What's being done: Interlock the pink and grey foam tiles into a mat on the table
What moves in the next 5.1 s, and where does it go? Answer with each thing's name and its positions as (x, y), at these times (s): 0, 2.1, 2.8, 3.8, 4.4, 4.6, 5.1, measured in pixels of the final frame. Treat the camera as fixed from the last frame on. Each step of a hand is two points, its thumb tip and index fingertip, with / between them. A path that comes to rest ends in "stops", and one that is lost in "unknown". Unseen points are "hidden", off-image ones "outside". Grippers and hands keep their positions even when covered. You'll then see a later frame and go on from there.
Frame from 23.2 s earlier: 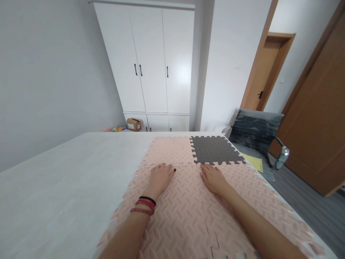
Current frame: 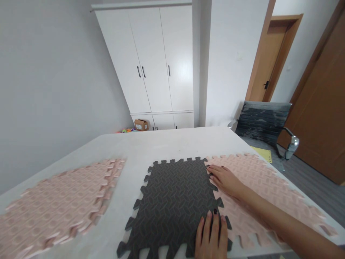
pink foam tile: (66, 196) (114, 144) (229, 144) (227, 142) stops
left hand: (222, 238)/(225, 219) (100, 169)/(95, 169) (210, 156)/(207, 154) (215, 159)/(213, 154) (219, 164)/(218, 158) (219, 164)/(216, 160) (216, 162)/(218, 156)
right hand: (212, 176)/(206, 170) (255, 154)/(249, 154) (251, 149)/(250, 145) stops

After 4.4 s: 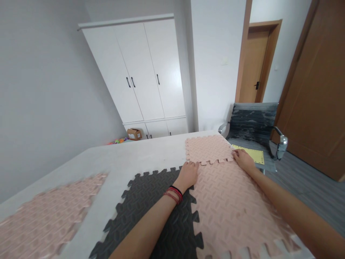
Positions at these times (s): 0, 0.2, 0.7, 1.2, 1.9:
left hand: (199, 173)/(199, 166) (200, 173)/(197, 169) (197, 171)/(199, 164) (197, 171)/(201, 165) (206, 175)/(205, 168)

